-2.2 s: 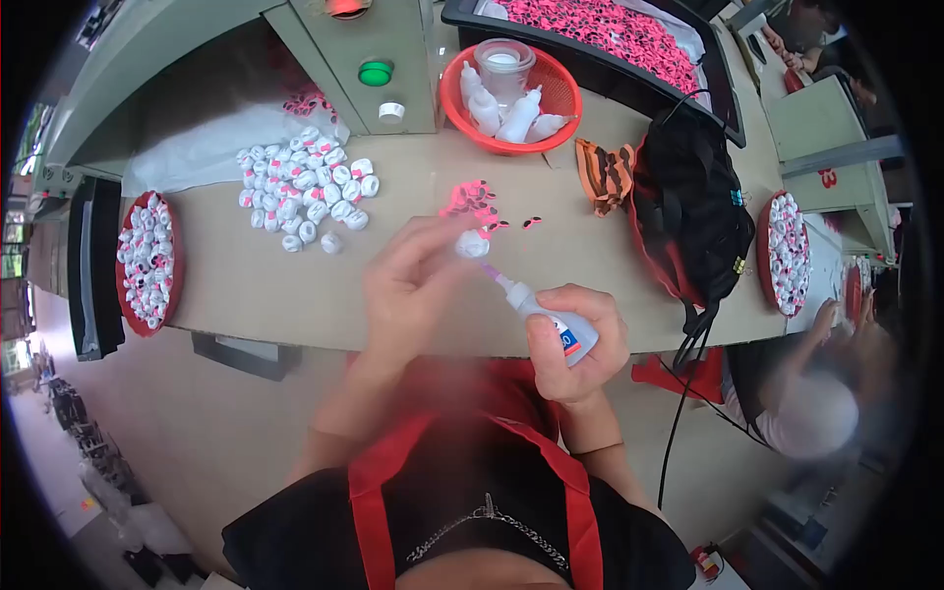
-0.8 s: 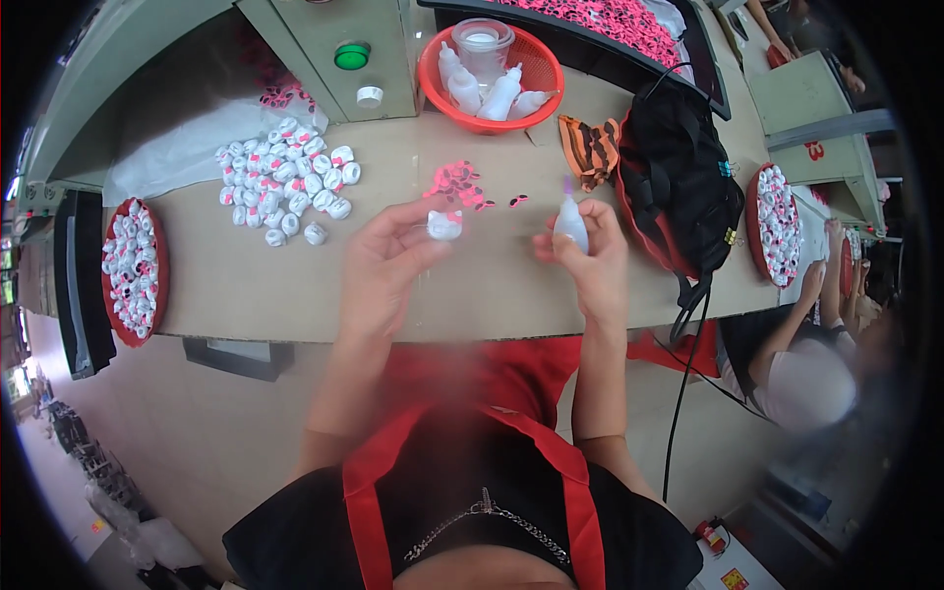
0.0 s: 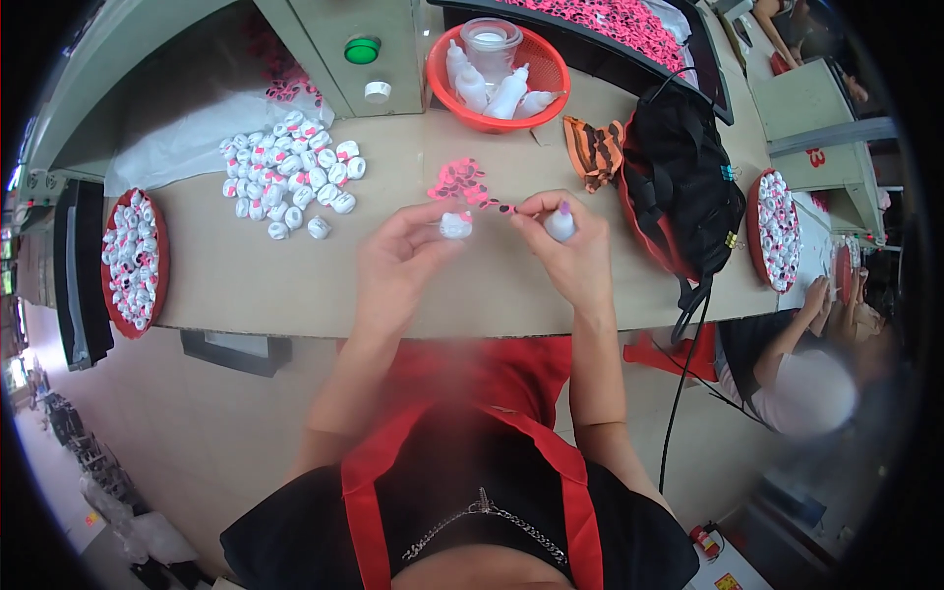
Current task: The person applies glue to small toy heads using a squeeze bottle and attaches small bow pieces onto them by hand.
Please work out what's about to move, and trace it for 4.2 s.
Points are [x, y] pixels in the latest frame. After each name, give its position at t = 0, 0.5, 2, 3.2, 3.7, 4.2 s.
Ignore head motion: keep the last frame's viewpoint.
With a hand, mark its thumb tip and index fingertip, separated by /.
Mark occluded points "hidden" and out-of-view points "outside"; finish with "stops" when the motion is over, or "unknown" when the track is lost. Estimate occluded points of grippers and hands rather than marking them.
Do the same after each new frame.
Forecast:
glue squeeze bottle: [559, 224] [547, 242] [549, 268] [476, 239] [508, 259] [552, 307]
white toy head: [456, 224] [475, 238] [484, 262] hidden hidden hidden
white toy head: hidden hidden hidden hidden [226, 197] [441, 239]
pink and black bow piece: [506, 209] [487, 247] hidden hidden hidden hidden
left hand: [454, 246]/[448, 201] [467, 260]/[472, 225] [476, 274]/[472, 235] [110, 271]/[99, 264] [231, 199]/[215, 183] [450, 257]/[426, 222]
right hand: [521, 219]/[527, 216] [490, 252]/[504, 240] [491, 276]/[498, 252] [430, 236]/[436, 232] [466, 260]/[474, 237] [527, 303]/[549, 267]

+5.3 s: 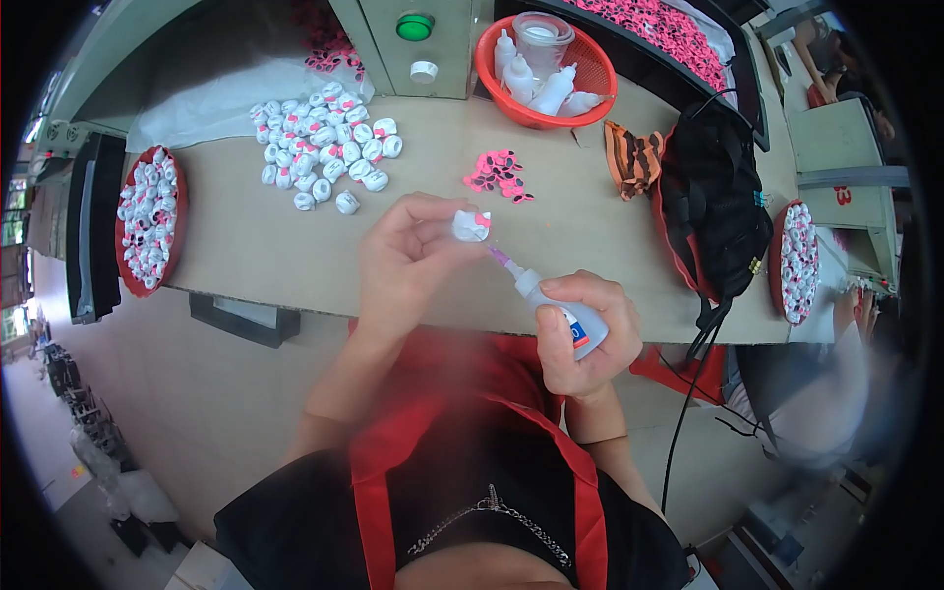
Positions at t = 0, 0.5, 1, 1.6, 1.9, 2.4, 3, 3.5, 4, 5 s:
glue squeeze bottle: [566, 316] [573, 318] [578, 232] [550, 212] [590, 240] [580, 267] [564, 257] [550, 255] [510, 236] [528, 254]
white toy head: [470, 226] [469, 227] [462, 221] [460, 221] [481, 226] [480, 228] [492, 243] [490, 236] [465, 231] [464, 246]
pink and black bow piece: [524, 196] [524, 196] [524, 196] [524, 209] [541, 230] [526, 255] [502, 253] hidden hidden hidden
left hand: [474, 247]/[462, 209] [471, 249]/[462, 208] [465, 246]/[456, 197] [460, 241]/[457, 199] [483, 248]/[478, 204] [480, 247]/[478, 212] [483, 261]/[488, 230] [481, 252]/[489, 218] [458, 236]/[463, 209] [459, 259]/[445, 236]
right hand: [544, 305]/[556, 284] [551, 303]/[563, 287] [571, 227]/[572, 200] [535, 211]/[537, 203] [539, 240]/[545, 222] [521, 268]/[527, 253] [502, 261]/[522, 250] [501, 255]/[510, 231] [482, 241]/[488, 226] [489, 255]/[486, 243]

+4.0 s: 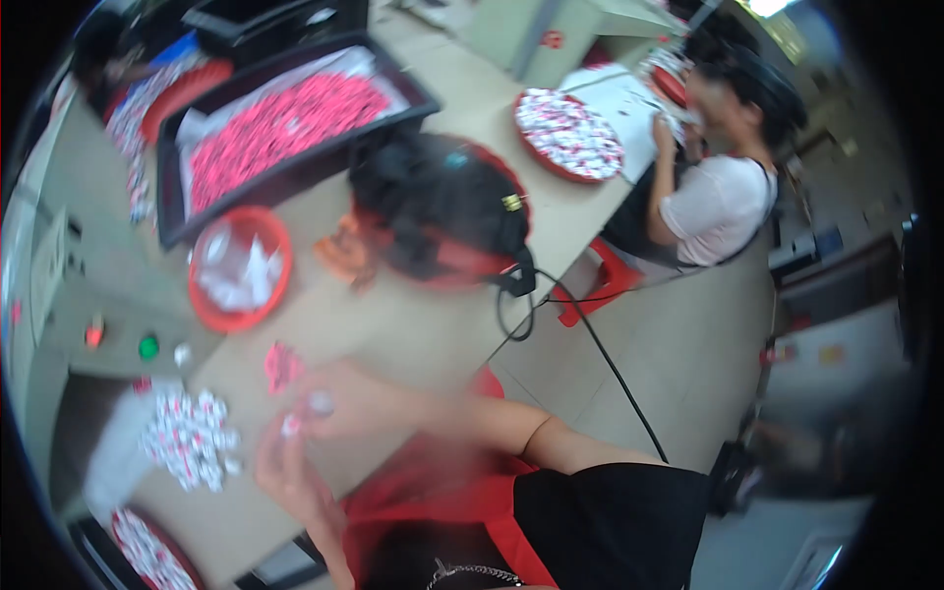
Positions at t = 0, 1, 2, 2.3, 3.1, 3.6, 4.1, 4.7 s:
glue squeeze bottle: [319, 403] [328, 411] [343, 380] [359, 381] [378, 429] stops
white toy head: hidden hidden hidden [149, 444] [292, 420] stops
left hand: [293, 432]/[281, 412] [307, 445]/[285, 441] [138, 486]/[128, 484] [159, 443]/[148, 446] [305, 432]/[275, 402] [304, 435]/[267, 412] [302, 436]/[272, 410] [304, 439]/[272, 405]
right hand: [304, 425]/[301, 410] [304, 438]/[300, 430] [313, 392]/[317, 386] [328, 395]/[325, 377] [365, 446]/[361, 406] [364, 430]/[345, 421] stops

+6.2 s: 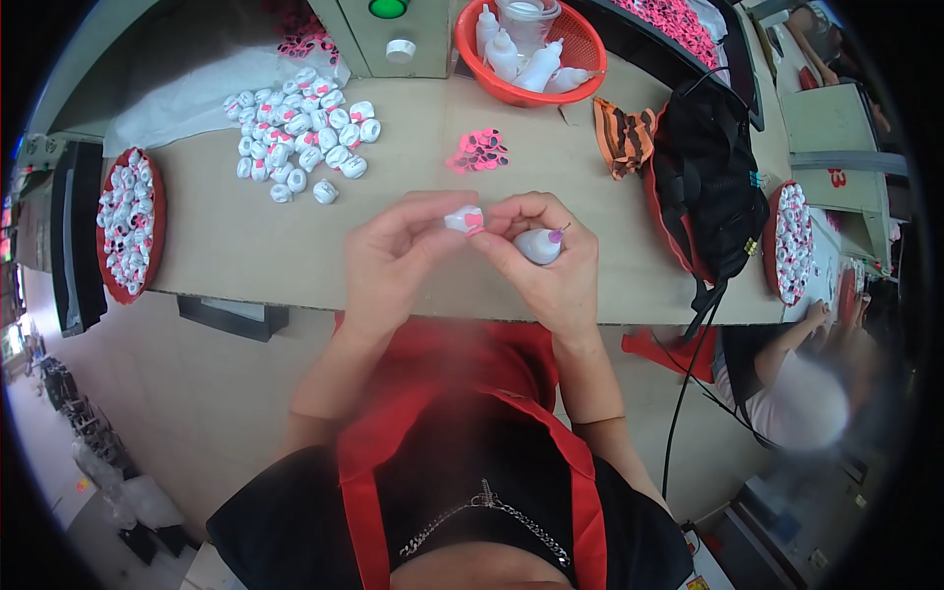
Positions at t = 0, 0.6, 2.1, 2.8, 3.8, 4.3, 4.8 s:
glue squeeze bottle: [537, 245] [536, 242] [525, 224] [533, 243] [573, 306] [564, 302] [576, 301]
left hand: [458, 239]/[462, 199] [455, 246]/[462, 211] [115, 189]/[108, 179] [215, 112]/[202, 102] [470, 230]/[456, 183] stops
right hand: [486, 237]/[494, 217] [482, 244]/[484, 225] [474, 214]/[475, 209] [491, 241]/[503, 220] [548, 300]/[567, 267] [537, 291]/[552, 265] [549, 284]/[566, 266]

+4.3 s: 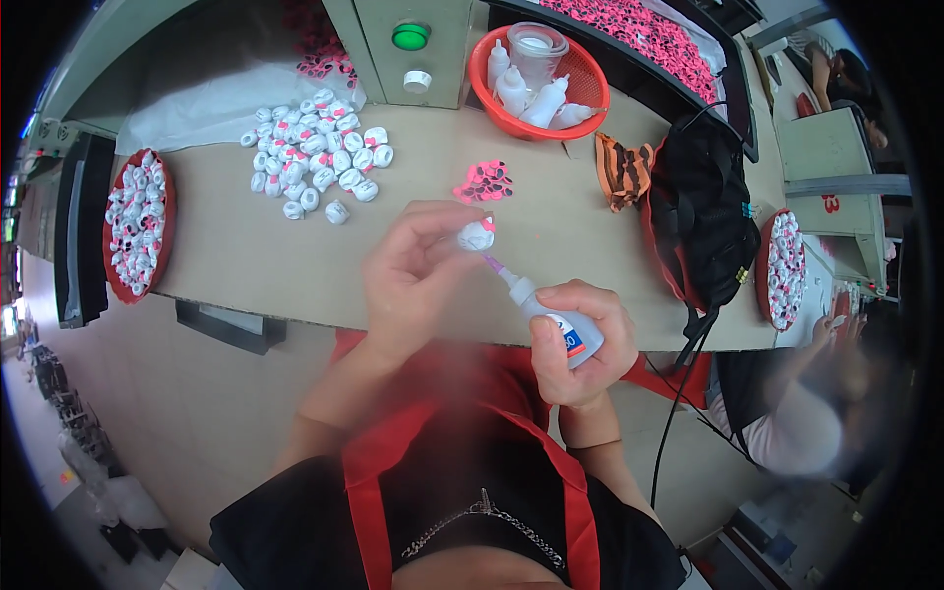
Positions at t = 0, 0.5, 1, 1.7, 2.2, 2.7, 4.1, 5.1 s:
glue squeeze bottle: [562, 326] [573, 325] [571, 326] [526, 206] [562, 263] [557, 271] [560, 263] [527, 250]
white toy head: [476, 235] [477, 233] [470, 237] [431, 226] [490, 233] [492, 245] [497, 248] hidden
left hand: [473, 257]/[470, 213] [475, 255]/[470, 212] [468, 259]/[464, 214] [429, 250]/[420, 210] [482, 253]/[482, 225] [479, 262]/[485, 225] [485, 260]/[482, 235] [128, 214]/[124, 201]
right hand: [537, 315]/[552, 291] [549, 310]/[565, 293] [549, 312]/[561, 291] [516, 206]/[524, 197] [508, 259]/[518, 249] [503, 262]/[512, 245] [512, 257]/[510, 238] [484, 235]/[490, 232]

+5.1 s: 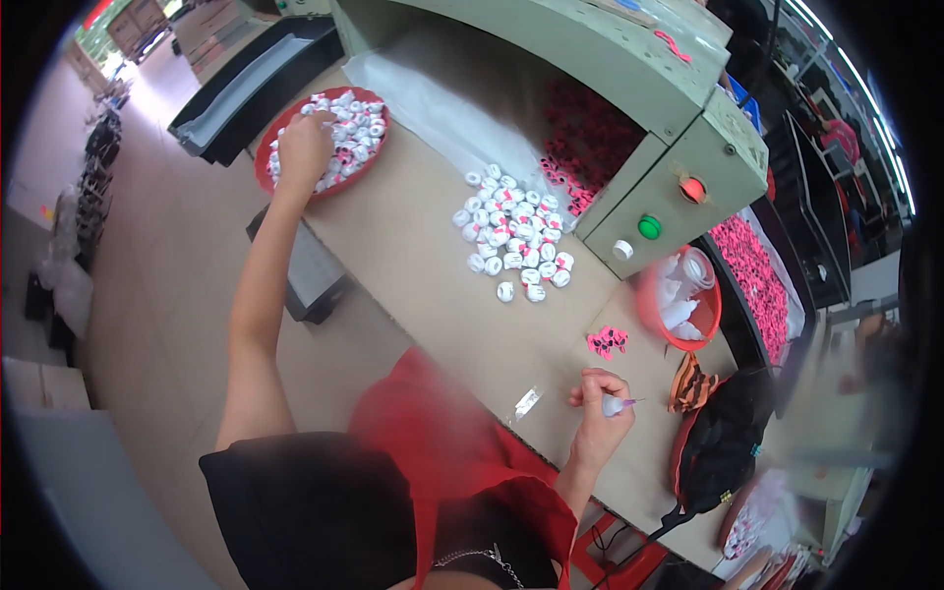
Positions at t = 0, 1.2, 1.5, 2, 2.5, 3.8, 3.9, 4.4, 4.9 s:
glue squeeze bottle: [612, 406] [632, 466] [629, 462] [627, 458] [633, 457] [633, 400] [627, 414] [621, 415] [622, 403]
white toy head: hidden [611, 372] [609, 374] [607, 369] [605, 371] [583, 359] [589, 363] [596, 374] [595, 373]
pink and black bow piece: hidden hidden hidden hidden hidden [611, 371] [597, 380] [593, 383] hidden
left hand: [336, 129]/[342, 115] [603, 388]/[617, 358] [599, 388]/[615, 359] [597, 384]/[613, 357] [596, 387]/[610, 352] [572, 373]/[584, 345] [580, 375]/[592, 350] [583, 383]/[602, 363] [585, 377]/[599, 362]
right hand: [593, 379]/[596, 379] [624, 452]/[646, 442] [620, 447]/[639, 437] [617, 442]/[636, 435] [624, 443]/[638, 434] [614, 379]/[619, 380] [603, 387]/[609, 387] [599, 388]/[608, 385] [595, 386]/[607, 382]

